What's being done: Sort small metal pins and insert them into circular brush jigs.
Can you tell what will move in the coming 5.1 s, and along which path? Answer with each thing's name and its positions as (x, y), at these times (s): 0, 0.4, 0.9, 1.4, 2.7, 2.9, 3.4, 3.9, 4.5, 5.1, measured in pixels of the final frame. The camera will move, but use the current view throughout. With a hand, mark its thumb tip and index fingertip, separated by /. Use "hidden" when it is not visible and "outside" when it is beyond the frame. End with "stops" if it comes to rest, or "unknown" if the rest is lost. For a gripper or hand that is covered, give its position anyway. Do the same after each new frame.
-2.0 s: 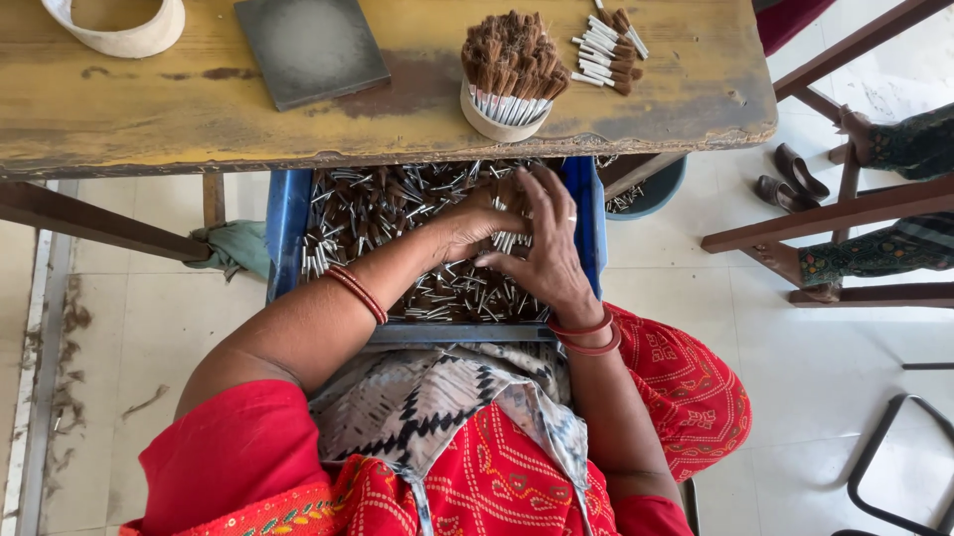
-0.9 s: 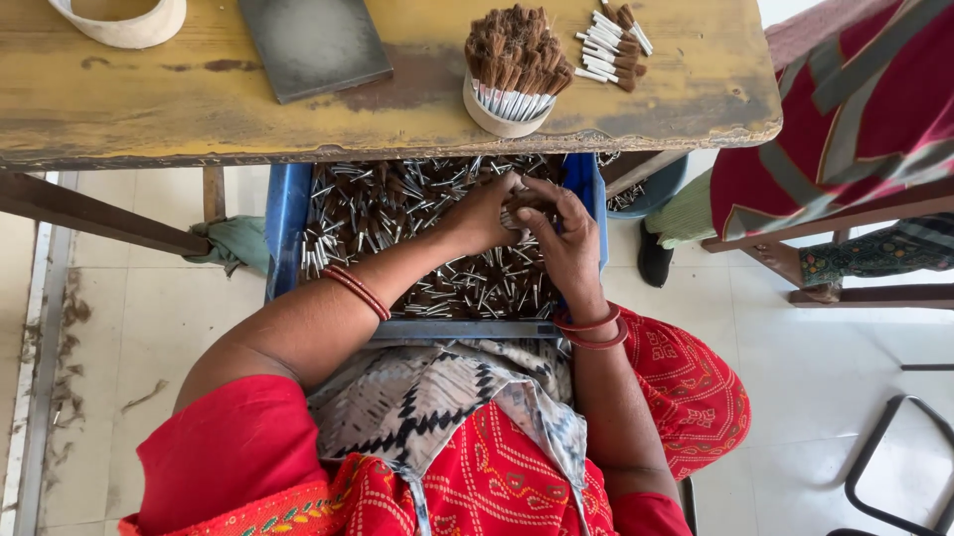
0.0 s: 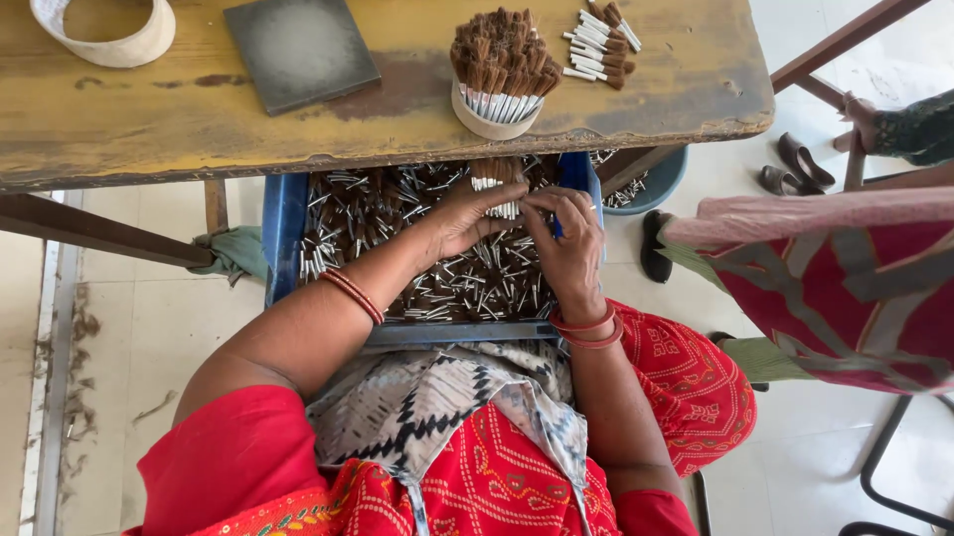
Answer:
round brush jig filled with brown bristle pins: (499, 82) (499, 82) (499, 82) (499, 82) (499, 82) (499, 82) (499, 82) (496, 59) (496, 48) (493, 38)
large bundle of bristle-tipped metal pins: (498, 188) (506, 223) (504, 194) (513, 200) (507, 220) (515, 215) (525, 191) (409, 8) (421, 19) (388, 13)
left hand: (517, 193)/(522, 185) (527, 236)/(538, 210) (516, 221)/(512, 185) (524, 222)/(518, 179) (528, 228)/(536, 197) (531, 248)/(540, 214) (528, 227)/(545, 108) (441, 20)/(447, 17) (446, 31)/(458, 32) (424, 23)/(441, 8)
right hand: (525, 209)/(532, 197) (483, 253)/(503, 178) (517, 215)/(521, 188) (525, 208)/(530, 191) (481, 250)/(510, 172) (497, 251)/(515, 173) (523, 216)/(527, 169) (509, 68)/(507, 54) (479, 84)/(479, 32) (500, 74)/(498, 20)

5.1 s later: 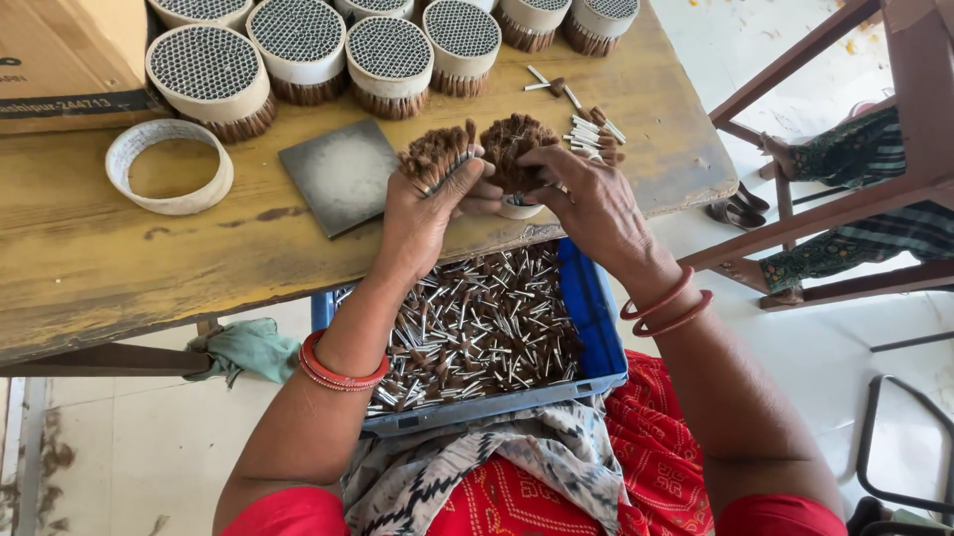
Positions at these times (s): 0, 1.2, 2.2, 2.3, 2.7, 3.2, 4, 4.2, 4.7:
large bundle of bristle-tipped metal pins: (438, 156) (465, 168) hidden hidden hidden hidden hidden hidden hidden
left hand: (472, 165)/(479, 148) (486, 166)/(493, 173) (495, 207)/(474, 151) (502, 213)/(482, 153) (544, 236)/(505, 110) (546, 225)/(518, 110) (547, 218)/(501, 105) (555, 215)/(503, 109) (545, 197)/(494, 112)
right hand: (531, 195)/(529, 157) (538, 211)/(535, 189) (479, 234)/(453, 210) (483, 222)/(466, 211) (542, 194)/(538, 189) (550, 202)/(544, 183) (608, 184)/(595, 135) (601, 167)/(595, 129) (611, 165)/(610, 167)

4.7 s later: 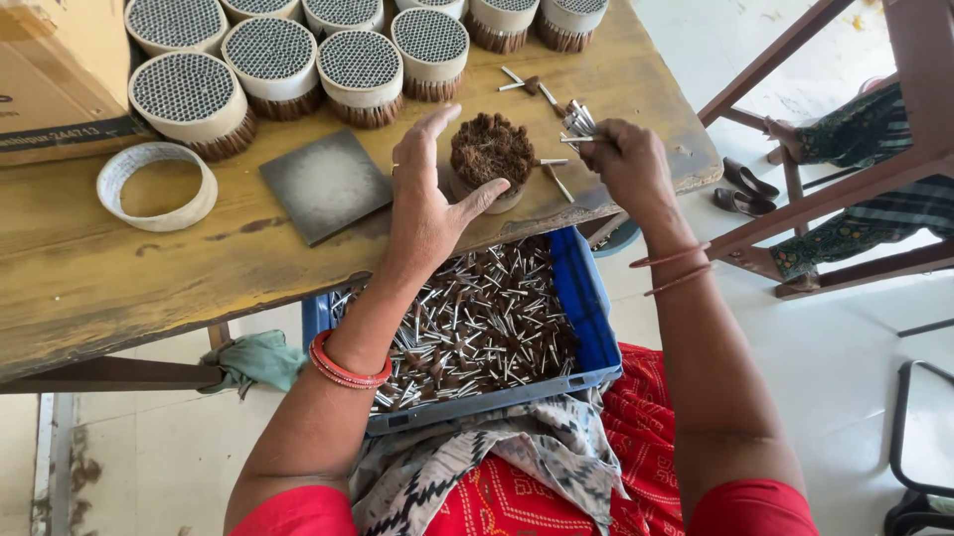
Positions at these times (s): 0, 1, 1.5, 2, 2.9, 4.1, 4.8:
round brush jig filled with brown bristle pins: (492, 161) (492, 161) (503, 167) (501, 167) (472, 156) stops
small bunch of bristle-tipped metal pins: (583, 128) (467, 210) hidden hidden hidden hidden hidden
few loose bristle-tipped metal pins: (549, 95) (549, 95) (549, 95) (549, 95) (583, 122) (534, 172) (571, 218)
left hand: (511, 186)/(450, 104) (465, 176)/(470, 167) (516, 215)/(475, 102) (520, 219)/(476, 115) (498, 199)/(435, 97) (500, 186)/(448, 108) (545, 260)/(530, 210)
right hand: (587, 148)/(586, 150) (515, 187)/(505, 162) (530, 211)/(494, 202) (527, 200)/(513, 199) (603, 132)/(601, 107) (553, 179)/(550, 162) (557, 211)/(553, 208)

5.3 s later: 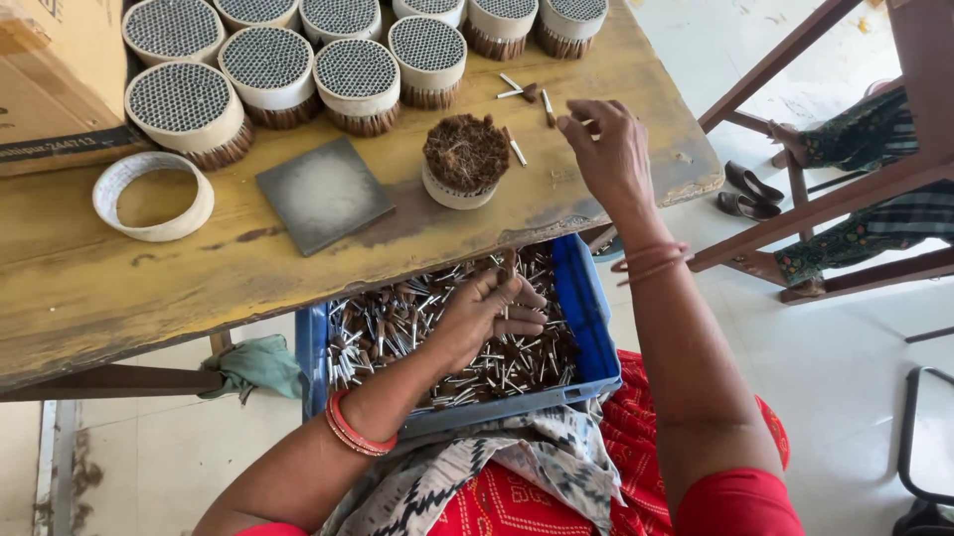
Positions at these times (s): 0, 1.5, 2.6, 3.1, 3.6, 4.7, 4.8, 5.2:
round brush jig filled with brown bristle pins: (464, 161) (464, 161) (464, 161) (464, 161) (472, 155) (489, 173) (483, 172) (478, 179)
left hand: (514, 280)/(528, 293) (516, 280)/(528, 283) (523, 289)/(537, 290) (522, 304)/(520, 263) (498, 205)/(438, 91) (520, 225)/(470, 100) (522, 220)/(461, 97) (514, 236)/(439, 90)
right hand: (562, 123)/(564, 109) (521, 149)/(521, 135) (500, 328)/(495, 257) (513, 303)/(509, 288) (533, 193)/(526, 189) (511, 196)/(505, 192) (521, 196)/(500, 188) (464, 230)/(486, 101)

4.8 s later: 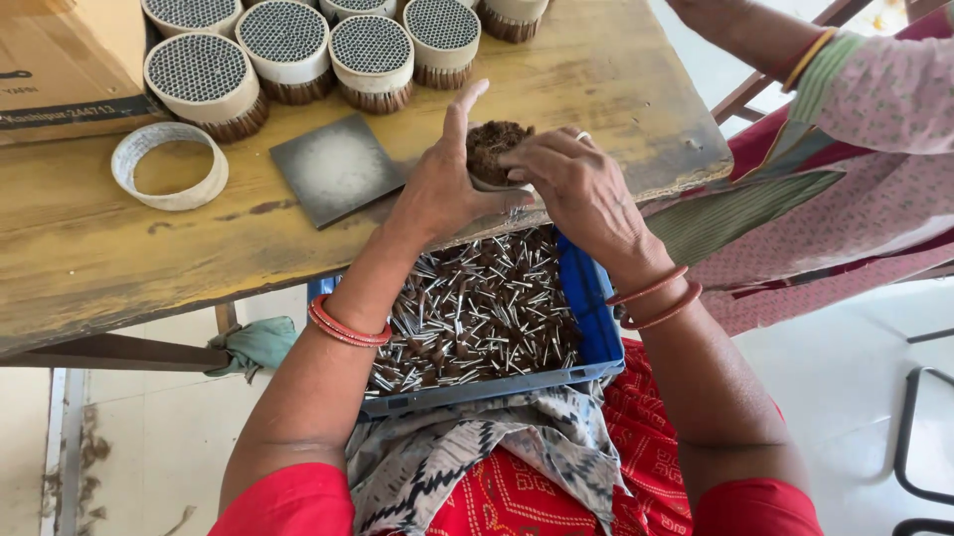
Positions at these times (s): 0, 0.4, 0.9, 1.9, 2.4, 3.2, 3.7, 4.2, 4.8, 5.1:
round brush jig filled with brown bristle pins: (496, 155) (490, 162) (488, 148) (499, 155) (493, 133) (502, 138) (500, 147) stops
left hand: (535, 204)/(478, 75) (525, 220)/(456, 67) (514, 183)/(453, 71) (537, 208)/(477, 77) (503, 81)/(508, 84) (547, 173)/(532, 99) (498, 317)/(474, 235) (510, 342)/(486, 258) (489, 304)/(467, 251) (470, 292)/(457, 255)
right hand: (534, 180)/(513, 171) (476, 211)/(503, 80) (463, 204)/(481, 87) (657, 229)/(655, 190) (704, 279)/(688, 256) (669, 270)/(662, 253) (682, 265)/(769, 258) (626, 259)/(698, 232) (661, 260)/(720, 243) (628, 288)/(639, 262)

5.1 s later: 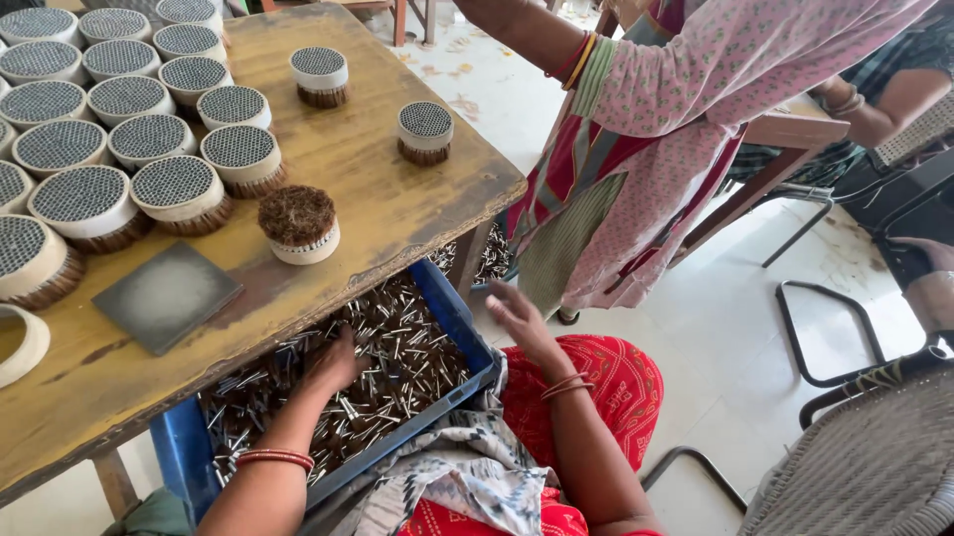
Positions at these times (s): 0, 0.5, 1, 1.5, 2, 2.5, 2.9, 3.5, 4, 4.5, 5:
left hand: (367, 361)/(345, 329) (360, 366)/(327, 326) (412, 380)/(377, 330) (395, 375)/(376, 344) (383, 365)/(357, 325) (406, 352)/(383, 319) (407, 363)/(368, 326) (405, 364)/(383, 321) (422, 341)/(408, 304) (401, 321)/(404, 312) (414, 320)/(402, 289)
right hand: (490, 304)/(497, 278) (458, 351)/(460, 305) (485, 361)/(488, 313) (562, 321)/(565, 311) (580, 390)/(593, 376) (591, 350)/(602, 338) (570, 300)/(570, 293) (476, 346)/(477, 311) (490, 334)/(500, 287) (396, 298)/(389, 287) (397, 295)/(403, 269)

